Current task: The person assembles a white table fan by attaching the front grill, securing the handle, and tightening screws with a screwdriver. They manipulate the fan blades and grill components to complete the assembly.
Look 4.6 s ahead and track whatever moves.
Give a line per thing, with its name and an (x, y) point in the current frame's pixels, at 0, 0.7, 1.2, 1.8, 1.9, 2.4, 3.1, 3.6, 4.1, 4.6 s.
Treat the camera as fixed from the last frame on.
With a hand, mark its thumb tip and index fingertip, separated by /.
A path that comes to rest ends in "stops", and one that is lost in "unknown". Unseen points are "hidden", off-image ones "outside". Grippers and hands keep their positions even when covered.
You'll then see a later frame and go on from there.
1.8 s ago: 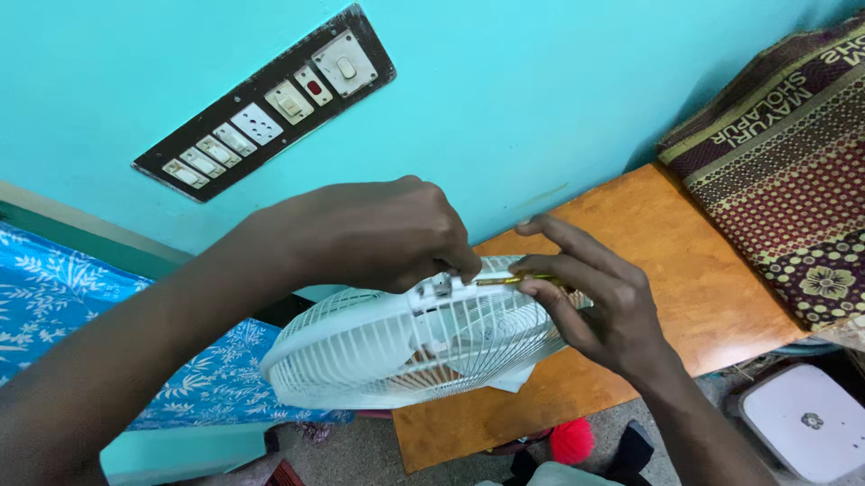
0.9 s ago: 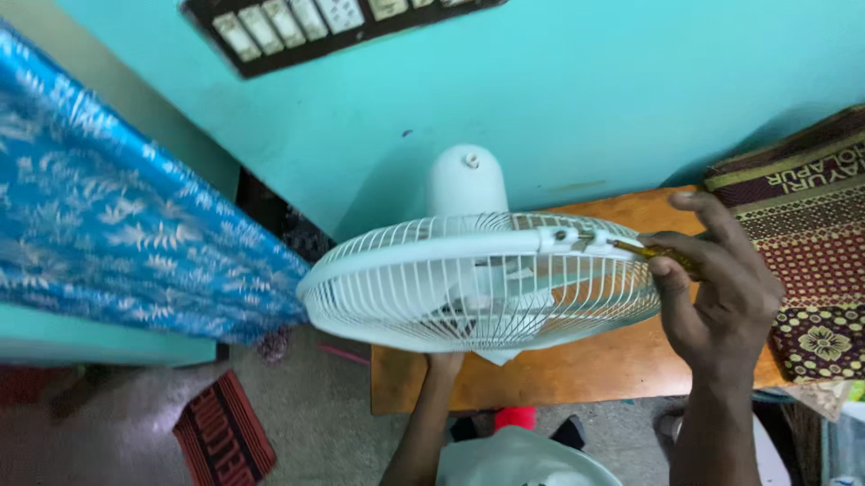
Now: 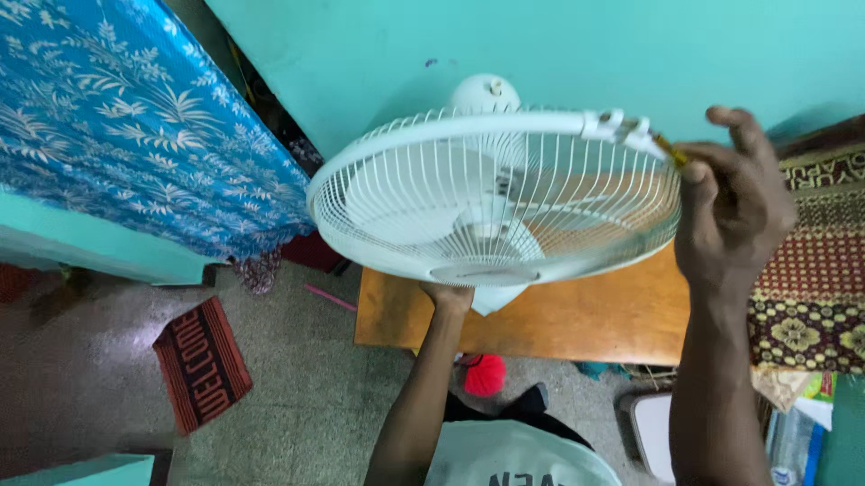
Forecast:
white table fan: (493, 200) (504, 180) (512, 181) (508, 187) (505, 185) (508, 183) (520, 183) (514, 178) (518, 177) (508, 186)
yellow screwdriver: (673, 153) (767, 190) (677, 246) (632, 269) (632, 269) (632, 267) (633, 265) (637, 263) (674, 245) (736, 213)
right hand: (686, 156)/(686, 149) (740, 200)/(744, 189) (670, 230)/(686, 220) (667, 251)/(635, 248) (665, 251)/(633, 254) (664, 247)/(627, 250) (668, 244)/(631, 243) (672, 242)/(637, 240) (677, 234)/(643, 247) (725, 190)/(728, 170)

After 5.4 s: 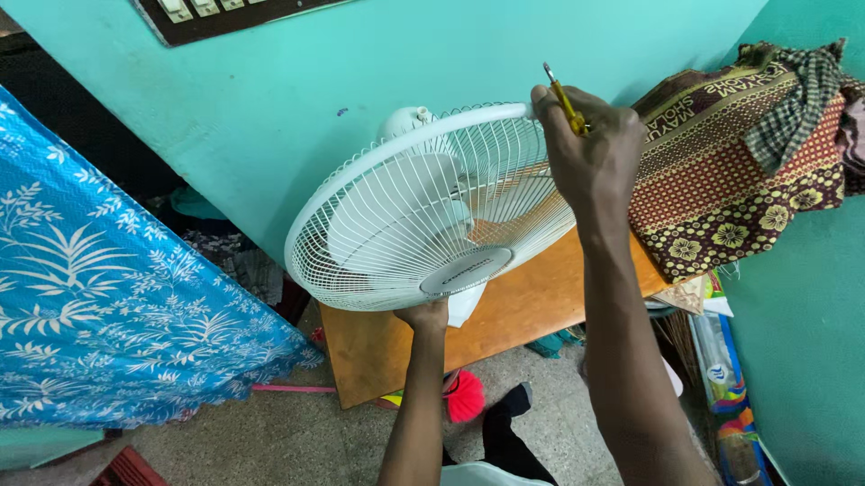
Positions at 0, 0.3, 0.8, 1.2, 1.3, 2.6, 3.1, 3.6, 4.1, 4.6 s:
white table fan: (443, 213) (442, 212) (447, 207) (451, 207) (446, 210) (454, 213) (468, 182) (478, 176) (509, 174) (536, 165)
yellow screwdriver: (569, 107) (563, 97) (570, 84) (580, 91) (581, 93) (580, 106) (582, 87) (604, 112) (616, 96) (622, 79)
left hand: (387, 286)/(404, 261) (387, 286)/(405, 261) (392, 286)/(409, 260) (384, 293)/(393, 281) (360, 311)/(361, 300) (369, 210)/(364, 170) (554, 180)/(540, 65) (548, 190)/(537, 68) (554, 194)/(541, 76) (572, 189)/(550, 87)
right hand: (547, 91)/(547, 101) (547, 87)/(542, 104) (554, 76)/(549, 97) (561, 83)/(553, 99) (562, 81)/(556, 98) (565, 88)/(554, 109) (566, 66)/(566, 64) (578, 117)/(556, 81) (588, 114)/(578, 100) (595, 111)/(582, 102)

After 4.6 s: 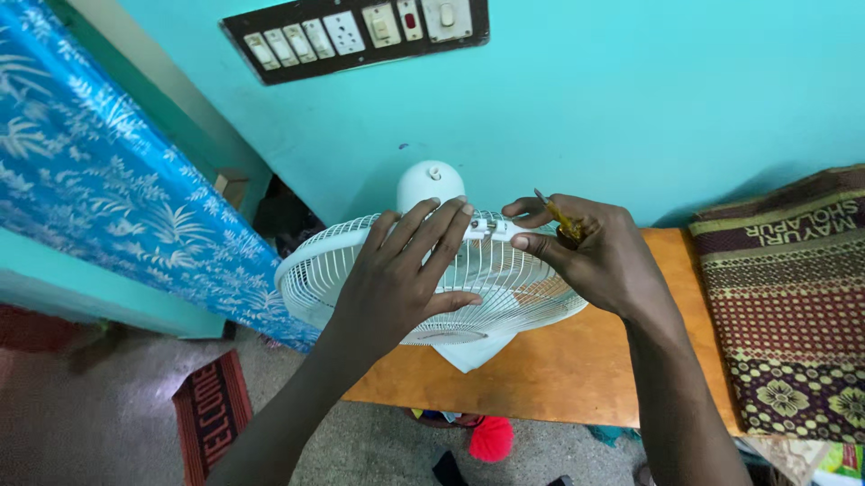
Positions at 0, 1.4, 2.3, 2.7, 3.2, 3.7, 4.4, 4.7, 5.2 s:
white table fan: (435, 277) (442, 272) (453, 278) (447, 280) stops
yellow screwdriver: (558, 217) (571, 237) (555, 229) (537, 229) (536, 230) (537, 232) (541, 231) (558, 233) (546, 227)
left hand: (475, 307)/(462, 212) (506, 243)/(462, 221) (502, 235)/(457, 225) stops
right hand: (514, 242)/(514, 227) (527, 238)/(523, 220) (592, 243)/(555, 220) (565, 245)/(549, 220) (559, 240)/(543, 223) (559, 241)/(543, 224) (563, 242)/(545, 220) (558, 239)/(549, 217) (554, 234)/(547, 216)

